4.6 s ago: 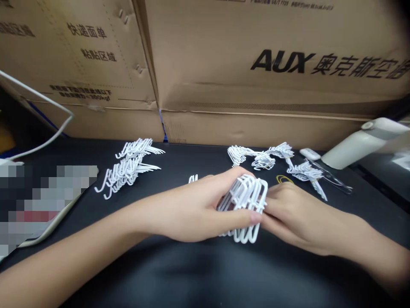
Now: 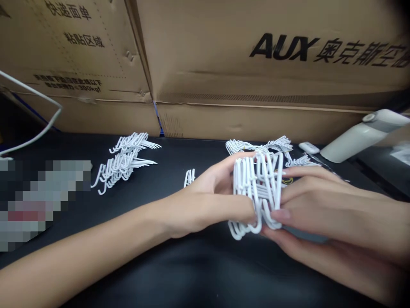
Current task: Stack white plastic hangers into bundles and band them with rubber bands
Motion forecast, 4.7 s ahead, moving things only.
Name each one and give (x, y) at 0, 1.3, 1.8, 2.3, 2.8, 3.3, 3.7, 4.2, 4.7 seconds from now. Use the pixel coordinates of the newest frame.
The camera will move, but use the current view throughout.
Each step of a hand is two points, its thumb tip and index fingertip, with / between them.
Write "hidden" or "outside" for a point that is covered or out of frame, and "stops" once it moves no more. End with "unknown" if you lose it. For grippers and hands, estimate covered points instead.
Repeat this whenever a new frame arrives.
bundle of white plastic hangers: (258, 193) (257, 201) (262, 201) (260, 196) (254, 208) (254, 206) (253, 201) (233, 185) (237, 194)
left hand: (272, 226)/(277, 164) (282, 228)/(277, 161) (288, 235)/(281, 156) (283, 208)/(279, 154) (277, 209)/(273, 166) (277, 190)/(272, 172) (278, 196)/(271, 167) (271, 189)/(262, 157) (276, 194)/(263, 160)

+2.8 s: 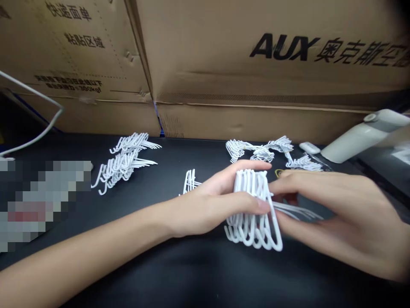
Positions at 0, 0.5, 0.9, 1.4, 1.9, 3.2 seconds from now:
bundle of white plastic hangers: (254, 208) (254, 206) (253, 202) (233, 186) (237, 194) (229, 178)
left hand: (276, 209)/(273, 166) (277, 190)/(272, 172) (277, 196)/(271, 167) (271, 189)/(261, 157) (276, 195)/(263, 161) (269, 163)/(258, 135)
right hand: (272, 209)/(269, 206) (266, 206)/(266, 205) (267, 197)/(270, 202) (270, 218)/(264, 197) (264, 212)/(259, 211) (266, 183)/(258, 191)

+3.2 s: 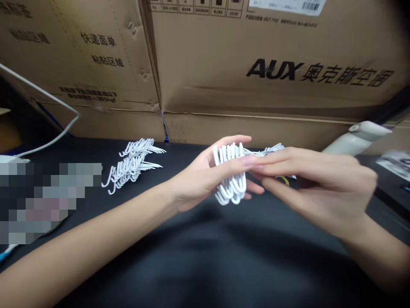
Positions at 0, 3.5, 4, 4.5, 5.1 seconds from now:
bundle of white plastic hangers: (231, 174) (202, 200) (203, 202) (191, 185) (187, 183)
left hand: (261, 160)/(254, 141) (216, 189)/(214, 174) (216, 191)/(215, 178) (202, 169)/(202, 162) (198, 168)/(199, 161)
right hand: (260, 178)/(253, 182) (235, 188)/(232, 192) (238, 213)/(223, 195) (242, 164)/(235, 167) (227, 190)/(232, 194)

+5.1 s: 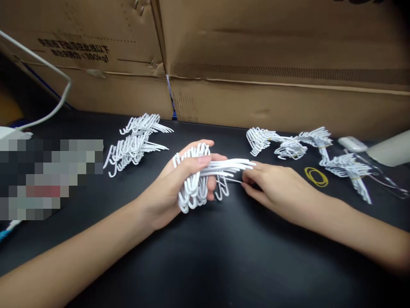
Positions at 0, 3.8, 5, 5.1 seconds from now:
bundle of white plastic hangers: (196, 176) (226, 216) (236, 214) (235, 214)
left hand: (214, 157)/(214, 145) (251, 198)/(242, 177) (255, 219)/(251, 170) (253, 214)/(251, 170)
right hand: (247, 184)/(253, 189) (261, 231)/(249, 219) unknown

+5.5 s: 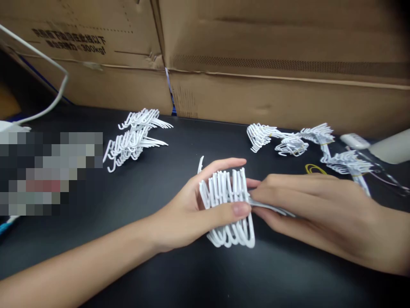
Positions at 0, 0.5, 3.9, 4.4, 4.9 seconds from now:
bundle of white plastic hangers: (229, 207) (210, 185) (222, 204) (221, 202) (220, 201)
white plastic hanger: (201, 164) hidden (254, 196) (248, 192) (246, 184)
left hand: (252, 211)/(247, 165) (234, 173)/(228, 142) (250, 203)/(243, 165) (248, 198)/(243, 163) (246, 198)/(240, 157)
right hand: (264, 215)/(253, 216) (273, 188)/(253, 179) (291, 206)/(281, 201) (288, 199)/(282, 199) (279, 190)/(279, 187)

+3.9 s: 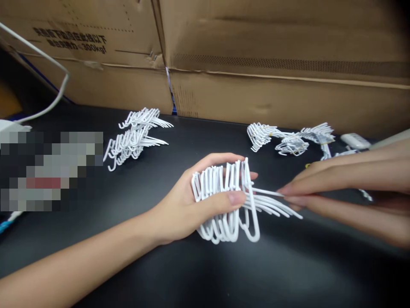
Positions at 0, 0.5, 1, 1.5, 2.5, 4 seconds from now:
bundle of white plastic hangers: (221, 202) (220, 200) (219, 199) (219, 196) (226, 204) (218, 194)
white plastic hanger: (252, 193) (247, 189) (245, 182) (243, 182) hidden hidden
left hand: (249, 201)/(243, 163) (247, 196)/(242, 162) (245, 196)/(240, 155) (244, 194)/(239, 157) (252, 213)/(245, 169) (236, 192)/(226, 161)
right hand: (290, 205)/(280, 199) (287, 198)/(281, 197) (278, 188)/(279, 185) (277, 190)/(274, 180) (254, 216)/(252, 211) (233, 201)/(241, 210)

